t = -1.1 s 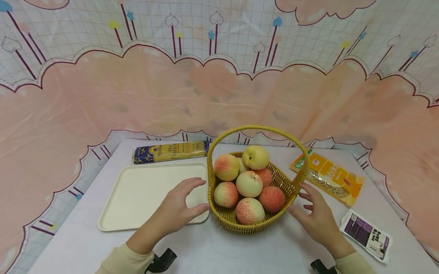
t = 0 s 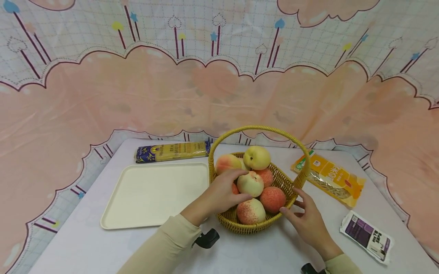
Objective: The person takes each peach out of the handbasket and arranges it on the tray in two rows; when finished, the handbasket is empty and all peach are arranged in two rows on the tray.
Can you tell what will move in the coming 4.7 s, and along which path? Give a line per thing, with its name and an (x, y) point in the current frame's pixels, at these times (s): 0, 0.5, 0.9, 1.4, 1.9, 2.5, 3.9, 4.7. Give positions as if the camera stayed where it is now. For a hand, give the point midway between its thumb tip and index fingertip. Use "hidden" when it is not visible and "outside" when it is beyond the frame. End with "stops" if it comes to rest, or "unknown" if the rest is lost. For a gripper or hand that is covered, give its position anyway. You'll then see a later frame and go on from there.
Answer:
pale peach with red blush: (250, 184) (252, 184) (252, 184) (252, 185) (251, 185) (251, 186) (205, 190) (146, 176)
left hand: (245, 183) (254, 180) (255, 180) (253, 181) (250, 180) (249, 184) (202, 189) (141, 174)

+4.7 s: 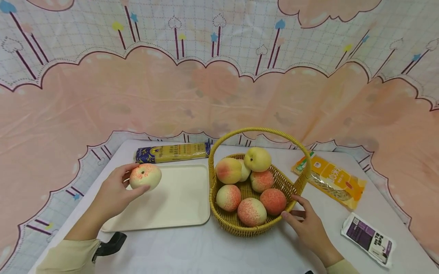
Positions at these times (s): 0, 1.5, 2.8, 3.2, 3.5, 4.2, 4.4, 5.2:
pale peach with red blush: (145, 177) (131, 173) (126, 172) (127, 172) (131, 170) (129, 171) (128, 172) (127, 175)
left hand: (140, 175) (126, 170) (120, 168) (121, 167) (124, 168) (124, 168) (123, 168) (128, 167)

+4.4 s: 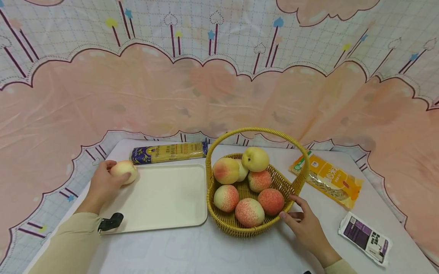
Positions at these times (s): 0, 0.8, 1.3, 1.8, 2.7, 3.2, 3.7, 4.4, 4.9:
left hand: (119, 168) (123, 167) (122, 168) (122, 167) (120, 165) (119, 165) (119, 165) (122, 164) (133, 166)

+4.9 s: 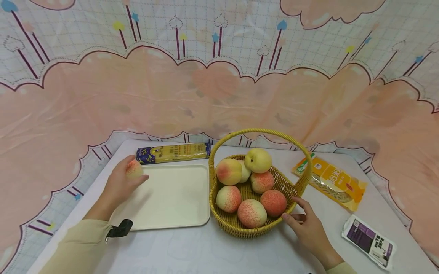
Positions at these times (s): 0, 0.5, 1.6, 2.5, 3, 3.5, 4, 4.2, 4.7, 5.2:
left hand: (138, 165) (155, 170) (209, 196) (249, 203) (256, 207) (254, 208) (253, 211) (254, 213) (252, 212) (250, 206)

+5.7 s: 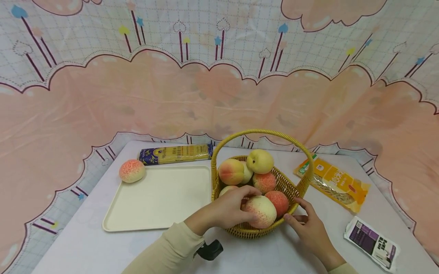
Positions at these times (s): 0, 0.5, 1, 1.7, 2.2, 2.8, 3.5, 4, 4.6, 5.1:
pale peach with red blush: (260, 212) (259, 213) (258, 213) (254, 211) (232, 208) (200, 202) (178, 186) (167, 179) (157, 176) (153, 173)
left hand: (254, 205) (256, 208) (257, 211) (250, 209) (229, 206) (197, 200) (174, 183) (165, 176) (156, 172) (151, 168)

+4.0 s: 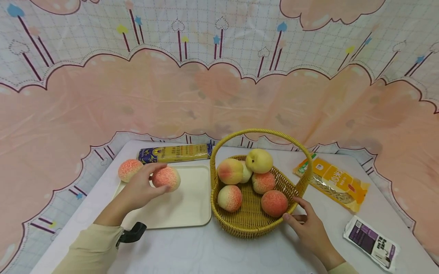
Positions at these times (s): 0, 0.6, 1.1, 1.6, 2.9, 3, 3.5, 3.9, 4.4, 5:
pale peach with red blush: (166, 179) (156, 175) (152, 173) (151, 172) (154, 173) (154, 173) (154, 172) stops
left hand: (164, 176) (155, 171) (150, 168) (149, 168) (154, 169) (154, 169) (150, 167) stops

